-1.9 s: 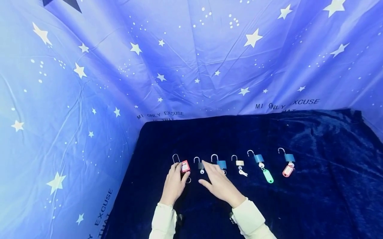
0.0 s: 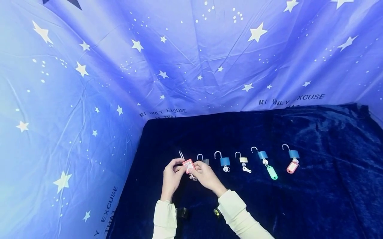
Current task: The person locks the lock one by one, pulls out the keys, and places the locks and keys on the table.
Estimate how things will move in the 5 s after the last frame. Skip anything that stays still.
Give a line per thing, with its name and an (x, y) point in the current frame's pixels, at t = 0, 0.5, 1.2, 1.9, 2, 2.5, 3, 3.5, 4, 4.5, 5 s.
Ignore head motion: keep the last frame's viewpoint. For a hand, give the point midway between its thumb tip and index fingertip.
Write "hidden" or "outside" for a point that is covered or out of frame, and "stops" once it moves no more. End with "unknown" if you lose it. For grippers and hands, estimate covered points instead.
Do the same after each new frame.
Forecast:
left hand: (190, 163) (185, 153) (190, 150) (192, 150) (192, 150) (193, 153) (191, 154) (192, 153) (190, 151) (187, 150) (187, 150)

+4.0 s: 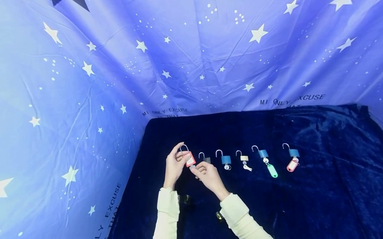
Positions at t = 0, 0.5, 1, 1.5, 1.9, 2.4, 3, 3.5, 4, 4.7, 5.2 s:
red padlock: (190, 159) (188, 158) (187, 159) (187, 160) (187, 160) (184, 157) (181, 154) (185, 158) (184, 157) (186, 158) (182, 157)
large silver key on ring: (193, 168) (191, 167) (191, 168) (190, 170) (190, 170) (189, 171) (188, 185) (190, 190) stops
left hand: (192, 149) (189, 148) (189, 148) (189, 149) (189, 149) (183, 146) (183, 145) (188, 148) (188, 148) (191, 146) (204, 155)
right hand: (198, 170) (196, 172) (197, 172) (196, 173) (195, 173) (195, 178) (195, 191) (198, 195) (200, 197) (209, 169) (211, 162)

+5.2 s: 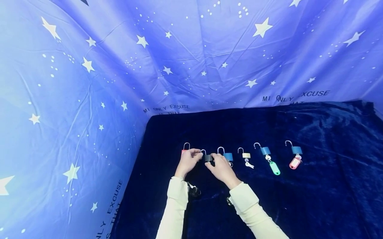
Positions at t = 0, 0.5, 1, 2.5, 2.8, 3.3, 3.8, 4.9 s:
left hand: (206, 153) (210, 155) (210, 155) (209, 143) (210, 142) (211, 142) (212, 143) (212, 145)

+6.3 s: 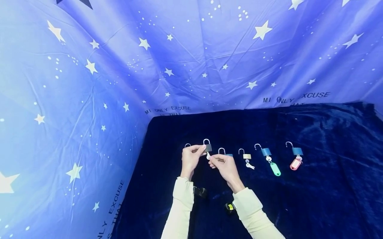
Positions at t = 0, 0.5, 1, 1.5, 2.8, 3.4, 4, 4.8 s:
small silver key: (208, 156) (207, 165) (209, 178) (210, 184) stops
left hand: (210, 146) (205, 142) (207, 146) (209, 151) (209, 148) (221, 151) (229, 157) (231, 156)
right hand: (214, 158) (213, 169) (215, 181) (218, 189) (222, 174) (238, 158) stops

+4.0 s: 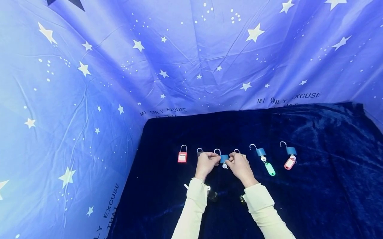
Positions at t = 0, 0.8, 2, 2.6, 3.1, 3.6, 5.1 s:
left hand: (225, 157) (227, 157) (222, 146) (225, 146) (223, 143) (227, 142) (228, 146)
right hand: (233, 159) (233, 159) (231, 157) (230, 159) (228, 160) stops

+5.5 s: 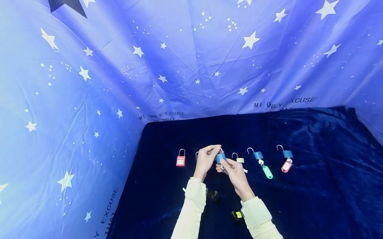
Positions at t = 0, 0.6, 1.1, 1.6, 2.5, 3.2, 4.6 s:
blue padlock: (221, 158) (222, 156) (219, 153) (220, 152) (215, 147) (216, 153) (217, 156)
silver keys on small ring: (222, 167) (222, 165) (220, 161) (220, 160) (219, 176) (221, 184) (222, 185)
left hand: (226, 147) (226, 153) (223, 149) (223, 148) (219, 144) (221, 151) (221, 153)
right hand: (225, 160) (225, 160) (225, 162) (225, 163) (226, 180) (227, 187) (230, 190)

